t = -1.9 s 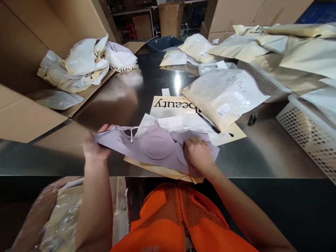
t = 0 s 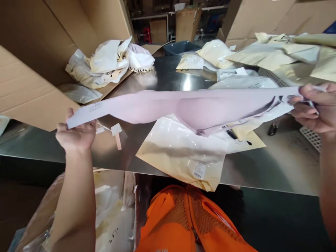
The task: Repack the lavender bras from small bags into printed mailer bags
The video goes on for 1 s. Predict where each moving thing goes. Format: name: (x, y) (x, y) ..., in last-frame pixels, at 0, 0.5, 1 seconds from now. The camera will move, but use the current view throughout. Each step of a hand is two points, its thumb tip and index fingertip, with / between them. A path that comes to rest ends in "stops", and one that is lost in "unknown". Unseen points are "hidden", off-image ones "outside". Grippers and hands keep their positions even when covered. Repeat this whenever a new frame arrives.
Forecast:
lavender bra with tags: (176, 109) (183, 148) (184, 152)
left hand: (60, 120)/(73, 108) (94, 145)/(110, 144) (101, 141)/(104, 148)

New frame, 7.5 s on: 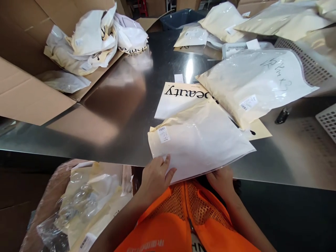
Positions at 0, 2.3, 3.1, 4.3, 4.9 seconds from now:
cream and white plastic bag with barcode label: (197, 142) (199, 143) (196, 143) (187, 157) (170, 146)
black marker pen: hidden (231, 119) (231, 119) (231, 119) (230, 108)
left hand: (174, 167)/(170, 155) (152, 176)/(155, 177) (97, 203)/(93, 201) (147, 175)/(138, 186) (129, 125)/(131, 129)
right hand: (207, 165)/(206, 169) (201, 166)/(201, 166) (208, 167)/(203, 169) (259, 158)/(251, 165) (235, 112)/(227, 118)

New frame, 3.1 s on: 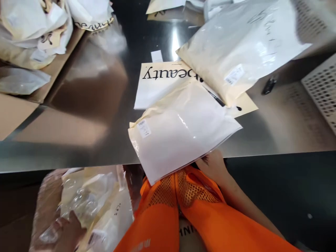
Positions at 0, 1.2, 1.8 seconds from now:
cream and white plastic bag with barcode label: (181, 130) (173, 146) (157, 136)
black marker pen: (215, 97) (215, 97) (214, 83)
left hand: (92, 206)/(88, 204) (133, 172)/(127, 183) (105, 122)/(110, 126)
right hand: (195, 153)/(190, 154) (244, 134)/(237, 142) (220, 88)/(212, 97)

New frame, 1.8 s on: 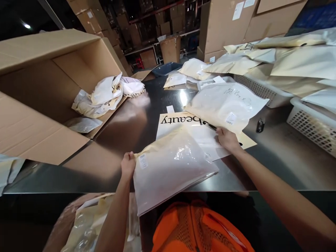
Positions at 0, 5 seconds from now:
black marker pen: (211, 126) (225, 134)
right hand: (216, 129)/(212, 135) (213, 176)/(212, 172)

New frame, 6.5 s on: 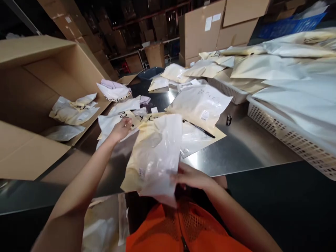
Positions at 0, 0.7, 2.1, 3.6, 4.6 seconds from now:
cream and white plastic bag with barcode label: (155, 155) (148, 155) (170, 158) (148, 160) (138, 175)
left hand: (132, 118)/(130, 122) (150, 179)/(150, 182) (167, 173)/(162, 175) (128, 145)/(125, 152) (143, 202)/(147, 199)
right hand: (172, 180)/(167, 169) (175, 169)/(180, 181) (195, 147)/(206, 146) unknown

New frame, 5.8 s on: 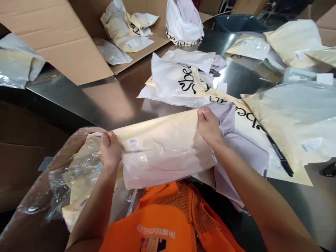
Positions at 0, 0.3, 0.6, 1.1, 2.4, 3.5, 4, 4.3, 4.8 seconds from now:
cream and white plastic bag with barcode label: (165, 148) (151, 146) (140, 133) (141, 139) (163, 147) (153, 146) (148, 134) (145, 131) (142, 122)
lavender bra with tags: (239, 150) (239, 150) (239, 150) (239, 150) (239, 150) (239, 150) (233, 148) (231, 147) (227, 146)
right hand: (197, 110)/(193, 115) (195, 104)/(193, 107) (161, 158)/(160, 148) (161, 182)/(150, 177) (193, 191)/(181, 184) (158, 114)/(157, 105) unknown

